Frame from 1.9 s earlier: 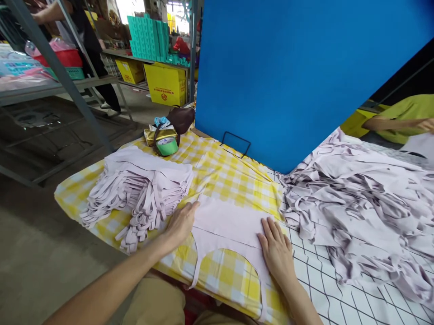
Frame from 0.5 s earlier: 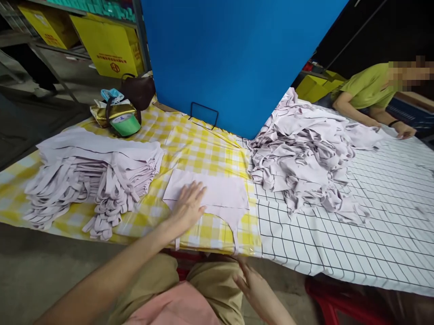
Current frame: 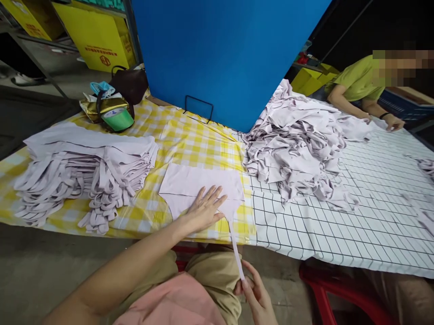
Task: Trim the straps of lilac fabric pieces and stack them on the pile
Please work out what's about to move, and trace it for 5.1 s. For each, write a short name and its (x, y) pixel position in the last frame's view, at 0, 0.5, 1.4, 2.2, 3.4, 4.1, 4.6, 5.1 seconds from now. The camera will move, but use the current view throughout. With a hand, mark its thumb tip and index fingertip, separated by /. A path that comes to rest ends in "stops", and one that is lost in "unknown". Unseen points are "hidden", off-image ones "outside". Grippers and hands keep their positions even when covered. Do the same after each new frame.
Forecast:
lilac fabric piece with seam and long straps: (202, 191) (206, 192) (208, 188) (204, 188) (200, 186) (196, 185) stops
left hand: (223, 214)/(226, 197) (222, 213)/(226, 197) (250, 235)/(251, 240) (236, 228)/(233, 233) (219, 193)/(220, 194) (219, 193)/(218, 197) (219, 197)/(218, 197) (216, 200)/(219, 197)
right hand: (244, 280)/(238, 265) (287, 313)/(272, 298) (250, 240)/(244, 253) (237, 236)/(235, 224) (228, 194)/(227, 199) (233, 195)/(233, 193) unknown

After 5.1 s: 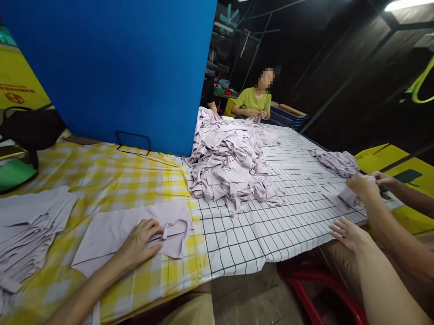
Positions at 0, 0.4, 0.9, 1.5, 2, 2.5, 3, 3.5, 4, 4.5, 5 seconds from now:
lilac fabric piece with scalloped edge: hidden hidden (328, 200) (328, 200) (328, 200) (263, 227) (264, 235) (213, 237) (217, 222) (138, 259) (122, 259)
left hand: (159, 242)/(164, 236) (155, 262)/(170, 242) (157, 271)/(169, 246) (158, 271)/(166, 244) (154, 270)/(164, 246) (155, 270)/(167, 250) (166, 269)/(177, 248) (187, 225)/(178, 216) (193, 206)/(196, 183) (120, 235)/(119, 227) (128, 240)/(122, 250)
right hand: (342, 207)/(324, 213) (240, 275)/(225, 270) (236, 222)/(234, 211) (212, 265)/(201, 256) (212, 275)/(206, 271) (258, 232)/(263, 228) (245, 220)/(243, 222) (236, 233)/(236, 225) (245, 229)/(243, 233) (201, 262)/(209, 267) (194, 249)/(201, 236)

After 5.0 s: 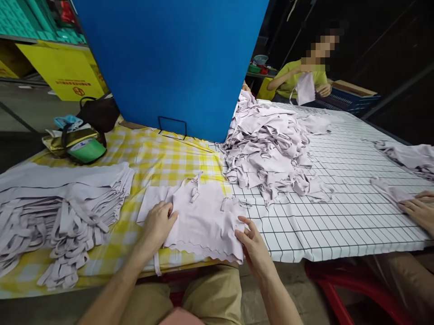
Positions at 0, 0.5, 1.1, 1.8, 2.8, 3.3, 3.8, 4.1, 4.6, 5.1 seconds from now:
lilac fabric piece with scalloped edge: (202, 221) (211, 222) (207, 228) (179, 229) (207, 219) (197, 235) (196, 234) (191, 232) (224, 218) (224, 218)
crumpled lilac fabric piece: hidden hidden hidden hidden hidden hidden hidden hidden (191, 234) (305, 208)
left hand: (175, 211)/(171, 218) (178, 213)/(166, 219) (174, 220)/(172, 217) (157, 227)/(159, 216) (183, 206)/(182, 209) (181, 220)/(182, 223) (167, 230)/(170, 231) (165, 223)/(157, 208) (184, 232)/(186, 232) (309, 196)/(318, 187)
right hand: (235, 229)/(238, 219) (287, 223)/(293, 214) (248, 225)/(244, 219) (203, 219)/(199, 222) (293, 216)/(296, 208) (233, 214)/(224, 203) (181, 227)/(173, 228) (193, 232)/(184, 231) (198, 249)/(204, 215) (303, 203)/(293, 194)

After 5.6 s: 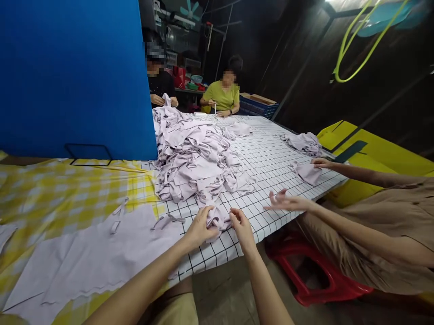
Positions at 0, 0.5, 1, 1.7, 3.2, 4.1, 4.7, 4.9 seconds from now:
crumpled lilac fabric piece: (218, 219) (211, 221) (213, 220) (230, 220) (242, 212) (227, 214) (212, 219) (212, 220)
left hand: (216, 231)/(215, 209) (208, 214)/(211, 209) (212, 229)/(214, 214) (221, 226)/(226, 211) (244, 224)/(244, 220) (236, 218)/(234, 212) (141, 230)/(148, 223) (99, 237)/(105, 226)
right hand: (231, 213)/(229, 209) (213, 226)/(212, 221) (228, 211)/(226, 214) (242, 214)/(240, 212) (248, 201)/(243, 208) (232, 199)/(233, 206) (222, 217)/(224, 206) (222, 221)/(225, 205)

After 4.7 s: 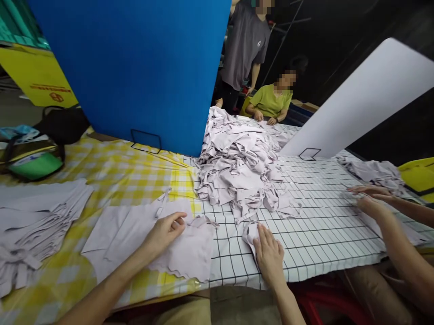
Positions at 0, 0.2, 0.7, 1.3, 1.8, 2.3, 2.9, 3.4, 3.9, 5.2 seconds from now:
lilac fabric piece with scalloped edge: (166, 242) (166, 242) (166, 242) (163, 234) (171, 240) (186, 257) (181, 238) (171, 259) (171, 264) (169, 248)
crumpled lilac fabric piece: (255, 238) (258, 240) (263, 243) stops
left hand: (185, 225)/(188, 218) (150, 219)/(154, 210) (131, 223)/(125, 218) (138, 217)/(130, 223) (154, 232)/(153, 237) unknown
right hand: (259, 237)/(260, 224) (258, 240)/(263, 224) (214, 231)/(218, 228) (251, 232)/(260, 224) (195, 232)/(194, 215) (209, 229)/(214, 215) (232, 216)/(235, 218) (226, 274)/(227, 279) (212, 254)/(218, 260) (170, 277)/(177, 279)

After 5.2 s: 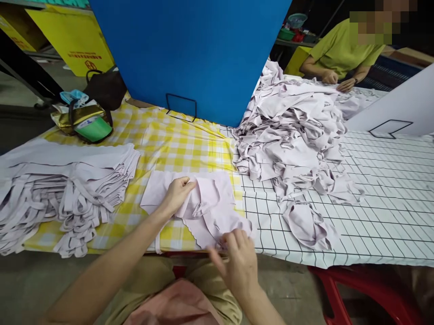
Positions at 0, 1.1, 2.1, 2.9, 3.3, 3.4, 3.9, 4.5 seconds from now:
lilac fabric piece with scalloped edge: (214, 215) (215, 210) (214, 211) (215, 211) (228, 213) (243, 225) (255, 241) (224, 224)
left hand: (196, 184)/(189, 191) (200, 195)/(202, 189) (204, 199)/(204, 202) (200, 195)/(200, 186) (243, 222)/(245, 213) (244, 206)/(255, 217) (255, 199)/(261, 210) (239, 176)/(237, 188)
right hand: (216, 240)/(222, 242) (301, 222)/(306, 215) (231, 208)/(226, 199) (223, 191)/(226, 203) (240, 193)/(236, 203) (258, 195)/(251, 202) (284, 209)/(274, 219) (342, 228)/(336, 225)

